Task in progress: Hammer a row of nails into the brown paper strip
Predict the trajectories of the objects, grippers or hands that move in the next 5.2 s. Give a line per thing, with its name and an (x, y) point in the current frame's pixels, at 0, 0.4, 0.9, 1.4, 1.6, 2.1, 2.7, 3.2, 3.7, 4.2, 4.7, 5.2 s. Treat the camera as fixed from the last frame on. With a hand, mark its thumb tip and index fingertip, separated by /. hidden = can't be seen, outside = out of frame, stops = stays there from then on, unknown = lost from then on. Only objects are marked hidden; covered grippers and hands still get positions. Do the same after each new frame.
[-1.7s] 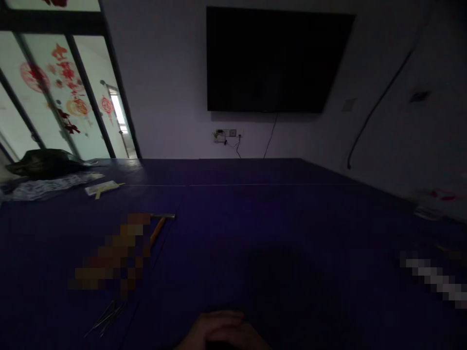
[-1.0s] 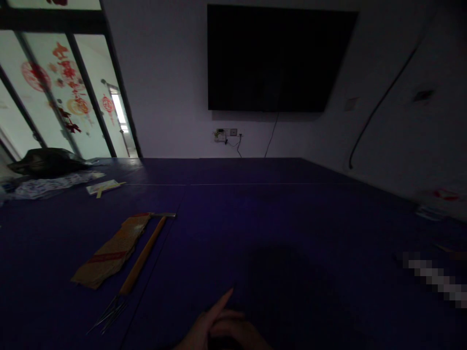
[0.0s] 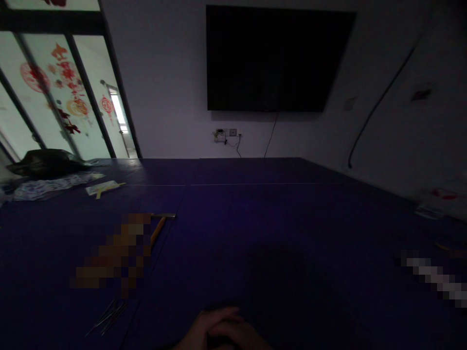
left hand: outside/(239, 310) outside/(243, 323) outside/(242, 323) outside/(242, 317) outside/(237, 298) outside/(237, 306) (227, 340)/(231, 306) (230, 343)/(236, 311) (235, 343)/(239, 311) (231, 343)/(232, 295) (235, 336)/(240, 309) (156, 245)/(154, 238)
right hand: outside/(201, 342) outside/(200, 343) outside/(202, 342) outside/(202, 344) outside/(201, 343) outside/(200, 346) outside/(203, 335) outside/(206, 333) outside/(210, 328) outside/(209, 326) (223, 329)/(214, 330) (225, 301)/(223, 307)

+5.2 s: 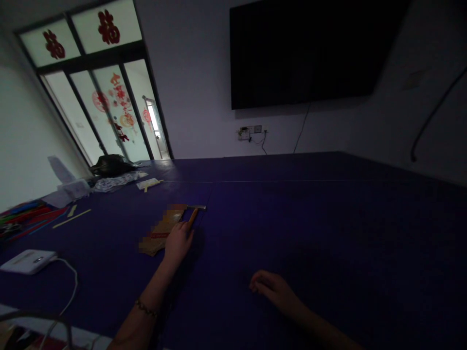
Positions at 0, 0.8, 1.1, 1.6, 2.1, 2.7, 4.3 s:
wooden-handled hammer: (187, 227) (188, 228) (215, 225) (292, 258) (316, 261) (322, 262) (326, 263)
brown paper strip with red bands: (162, 230) (162, 230) (162, 230) (162, 230) (162, 230) (162, 230) (187, 218)
left hand: (192, 230)/(190, 225) (188, 237)/(184, 241) (215, 234)/(215, 245) (297, 265)/(296, 281) (293, 282)/(293, 296) (295, 288)/(296, 300) (194, 220)/(192, 219)
right hand: (253, 284)/(252, 289) (254, 284)/(253, 290) (256, 265)/(251, 267) (282, 231)/(285, 242) (299, 239)/(304, 248) (305, 241)/(311, 251) (307, 244)/(317, 254)

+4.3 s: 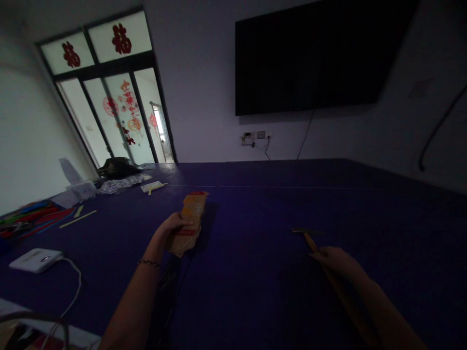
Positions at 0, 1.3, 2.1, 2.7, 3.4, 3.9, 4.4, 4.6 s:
brown paper strip with red bands: (189, 223) (269, 242) (256, 241) (256, 240) (264, 263) (254, 256) stops
left hand: (196, 224)/(194, 223) (243, 251)/(238, 240) (228, 240)/(227, 234) (231, 244)/(228, 236) (226, 236)/(249, 251) (251, 261)/(252, 259) (254, 260)/(254, 256) (253, 260)/(252, 255)
right hand: (310, 253)/(321, 263) (275, 248)/(275, 248) (277, 249)/(280, 244) (277, 248)/(277, 245) (275, 252)/(271, 251) (266, 251)/(260, 250) (265, 257)/(261, 247) (265, 260)/(262, 249)

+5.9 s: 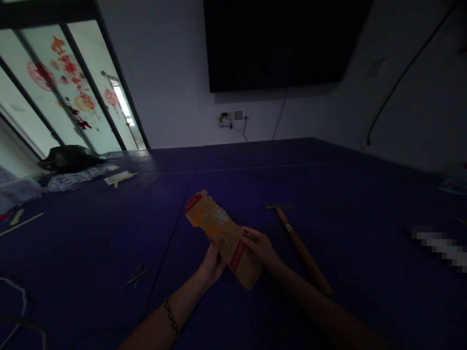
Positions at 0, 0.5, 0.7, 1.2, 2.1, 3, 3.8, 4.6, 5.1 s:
brown paper strip with red bands: (224, 236) (239, 220) (245, 215) (221, 242) (215, 236) (233, 245) stops
left hand: (219, 238)/(228, 234) (213, 231)/(225, 230) (211, 231)/(221, 229) (218, 232)/(227, 235) (219, 234)/(225, 231) (239, 260)/(238, 243) (236, 261)/(239, 243) (186, 250)/(189, 252) (144, 273)/(145, 282)
right hand: (240, 238)/(238, 230) (251, 229)/(248, 224) (256, 224)/(254, 225) (240, 241)/(236, 235) (240, 239)/(243, 225) (253, 238)/(253, 233) (255, 235)/(256, 232) (242, 246)/(235, 242) (236, 257)/(228, 251)

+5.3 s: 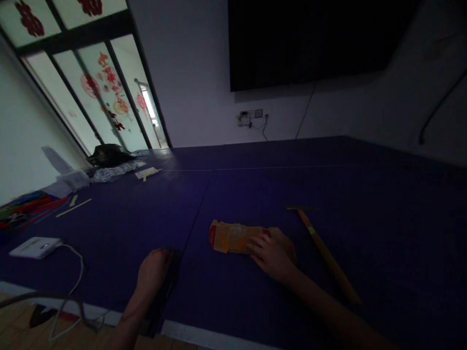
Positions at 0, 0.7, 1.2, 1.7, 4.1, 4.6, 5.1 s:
left hand: (168, 257)/(169, 265) (166, 258)/(167, 266) (189, 248)/(187, 249) (260, 229)/(259, 231) (274, 239)/(277, 246) stops
right hand: (253, 254)/(245, 248) (253, 254)/(245, 248) (252, 257)/(244, 248) (264, 256)/(256, 233) unknown

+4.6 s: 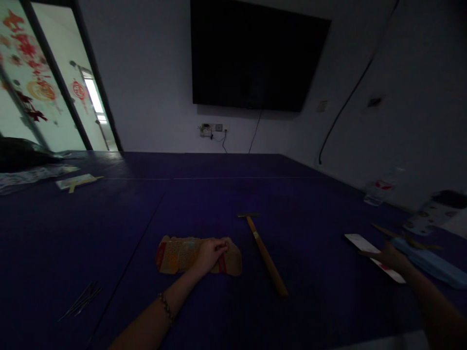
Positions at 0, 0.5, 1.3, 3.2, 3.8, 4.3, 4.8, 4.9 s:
wooden-handled hammer: (264, 252) (264, 252) (266, 243) (252, 277) (249, 282) (269, 232) (262, 239) (264, 240)
left hand: (227, 249)/(228, 254) (228, 249)/(228, 255) (229, 250)/(231, 253) (229, 252)/(232, 252) (229, 252)/(232, 250) (228, 255)/(231, 243) (222, 246)/(219, 230) (197, 243)/(199, 240)

